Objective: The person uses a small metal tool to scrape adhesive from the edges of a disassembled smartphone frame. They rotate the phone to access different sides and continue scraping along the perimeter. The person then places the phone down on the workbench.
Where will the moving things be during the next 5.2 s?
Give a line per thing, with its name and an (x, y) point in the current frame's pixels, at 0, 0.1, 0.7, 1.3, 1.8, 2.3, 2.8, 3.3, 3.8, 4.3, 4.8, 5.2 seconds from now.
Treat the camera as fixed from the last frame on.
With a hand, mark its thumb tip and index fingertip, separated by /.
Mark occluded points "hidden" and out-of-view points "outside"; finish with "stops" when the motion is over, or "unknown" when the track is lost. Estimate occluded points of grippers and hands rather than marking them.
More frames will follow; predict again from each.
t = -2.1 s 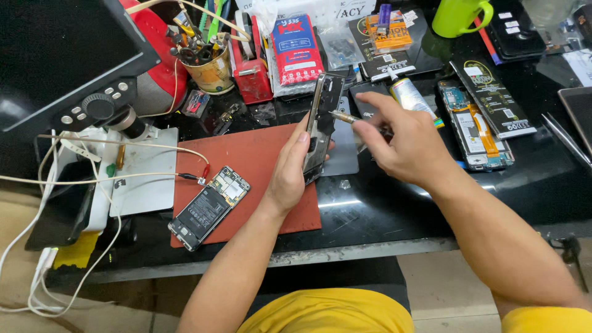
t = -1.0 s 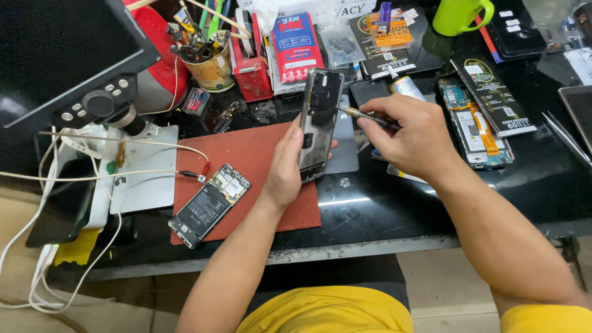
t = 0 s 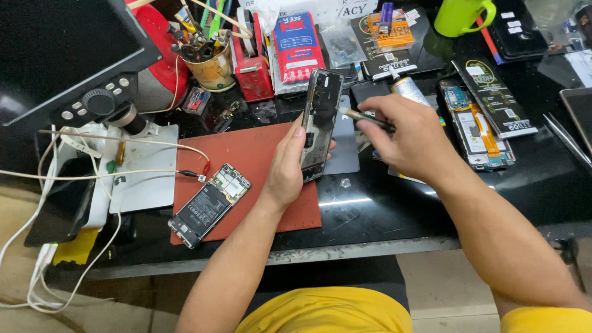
small metal scraping tool with dark handle: (369, 119) (370, 121) (371, 116) (378, 111) (376, 111) (376, 112) (376, 112) (375, 113) (375, 114) (376, 114) (376, 114) (380, 106)
left hand: (302, 129)/(316, 104) (304, 132)/(318, 106) (293, 126)/(315, 105) (301, 132)/(319, 106) (304, 134)/(321, 108) (307, 136)/(324, 111) (306, 135)/(324, 111) (308, 137)/(326, 112) (306, 135)/(324, 111) stops
right hand: (365, 122)/(362, 106) (361, 124)/(363, 99) (367, 116)/(361, 106) (373, 111)/(371, 104) (369, 118)/(377, 93) (376, 110)/(371, 106) (369, 115)/(372, 101) (378, 110)/(371, 111) (369, 121)/(372, 98) (370, 118)/(369, 101) (373, 111)/(365, 103) (378, 106)/(372, 97)

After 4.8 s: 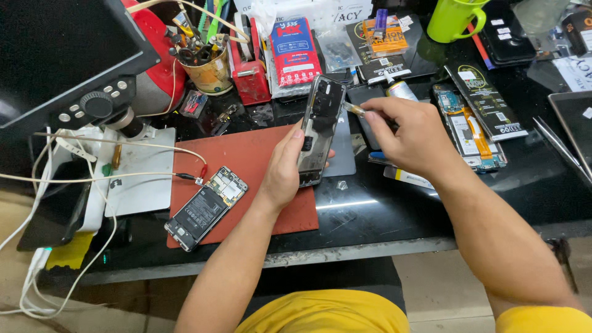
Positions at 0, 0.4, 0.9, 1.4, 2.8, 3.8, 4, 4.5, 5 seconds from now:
right hand: (369, 114)/(361, 106) (373, 108)/(368, 100) (373, 115)/(373, 101) (371, 115)/(370, 103) (368, 116)/(372, 96) (371, 110)/(366, 102) (373, 107)/(369, 100) (367, 110)/(364, 106) (363, 118)/(365, 108)

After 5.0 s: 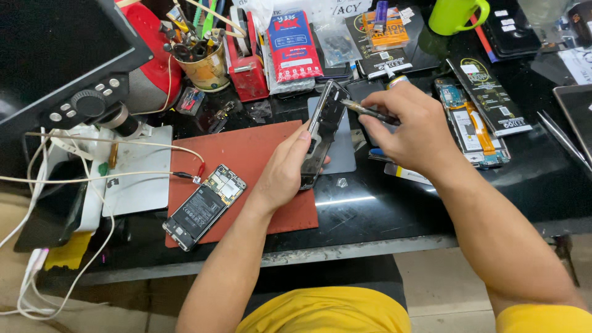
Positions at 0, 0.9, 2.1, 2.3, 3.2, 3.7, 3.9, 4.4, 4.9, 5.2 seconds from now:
small metal scraping tool with dark handle: (370, 112) (366, 114) (358, 108) (357, 110) (366, 101) (359, 109) (359, 106) (361, 109) stops
left hand: (307, 134)/(324, 113) (305, 131)/(323, 113) (296, 127)/(314, 110) (298, 126)/(316, 110) (298, 124)/(329, 122) (298, 127)/(319, 114) (301, 130)/(317, 111) stops
right hand: (363, 114)/(364, 104) (373, 106)/(361, 100) (355, 105)/(349, 97) (347, 114)/(350, 89) (360, 102)/(356, 93) (358, 110)/(355, 100) (359, 107)/(354, 99) (364, 106)/(356, 105) (359, 114)/(362, 97) (355, 114)/(359, 95)

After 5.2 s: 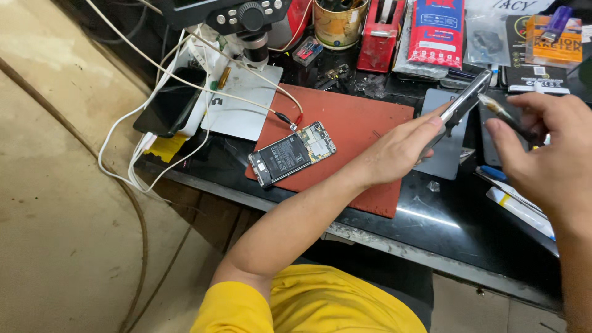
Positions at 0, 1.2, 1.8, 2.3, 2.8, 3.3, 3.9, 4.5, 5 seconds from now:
small metal scraping tool with dark handle: (509, 120) (512, 114) (524, 110) (526, 112) (520, 113) (519, 110) (517, 112) (518, 112) (524, 110)
left hand: (437, 118)/(457, 101) (436, 114)/(454, 104) (438, 117)/(456, 111) (445, 118)/(465, 104) (445, 118)/(464, 106) (448, 115)/(467, 118) (445, 116)/(464, 109) (444, 118)/(462, 106) (435, 113)/(455, 103)
right hand: (493, 121)/(512, 102) (514, 114)/(511, 102) (524, 106)/(522, 96) (517, 110)/(523, 99) (511, 115)/(524, 97) (528, 108)/(523, 97) (527, 110)/(526, 90) (526, 109)/(517, 97) (524, 110)/(520, 93)

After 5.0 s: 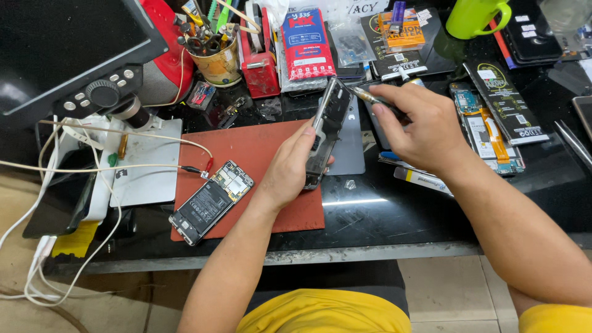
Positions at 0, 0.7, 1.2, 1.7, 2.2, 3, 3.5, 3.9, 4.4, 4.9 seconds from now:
black smartphone frame with exposed silver battery: (326, 132) (300, 116) (300, 116) (301, 117) (317, 124) (325, 129) stops
small metal scraping tool with dark handle: (379, 104) (367, 131) (364, 124) (367, 118) (384, 103) (362, 125) stops
left hand: (309, 130)/(328, 113) (281, 116)/(296, 100) (283, 117)/(297, 100) (282, 117)/(290, 94) (295, 122)/(316, 103) (308, 128)/(325, 108) stops
right hand: (379, 104)/(371, 90) (352, 124)/(355, 121) (352, 131)/(354, 131) (353, 119)/(357, 107) (384, 106)/(384, 72) (365, 118)/(363, 115) (356, 127)/(356, 117) (357, 129)/(356, 118) (367, 121)/(360, 104) (357, 129)/(355, 107)

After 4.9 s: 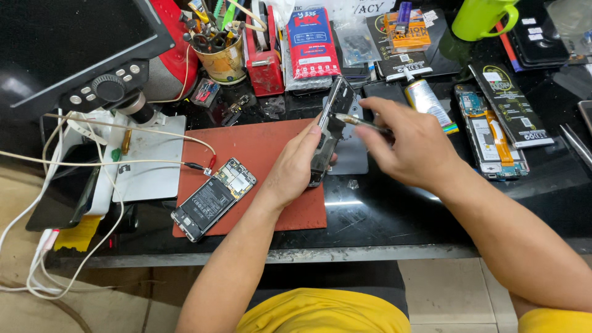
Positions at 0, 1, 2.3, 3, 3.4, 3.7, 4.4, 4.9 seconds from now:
small metal scraping tool with dark handle: (365, 125) (367, 124) (367, 123) (367, 123) (365, 124) (364, 123) (369, 121) (379, 110)
right hand: (362, 127)/(361, 105) (366, 123)/(361, 115) (363, 125)/(360, 115) (361, 127)/(360, 112) (361, 128)/(362, 100) (372, 118)/(363, 105) (367, 121)/(362, 114) (379, 106)/(372, 100)

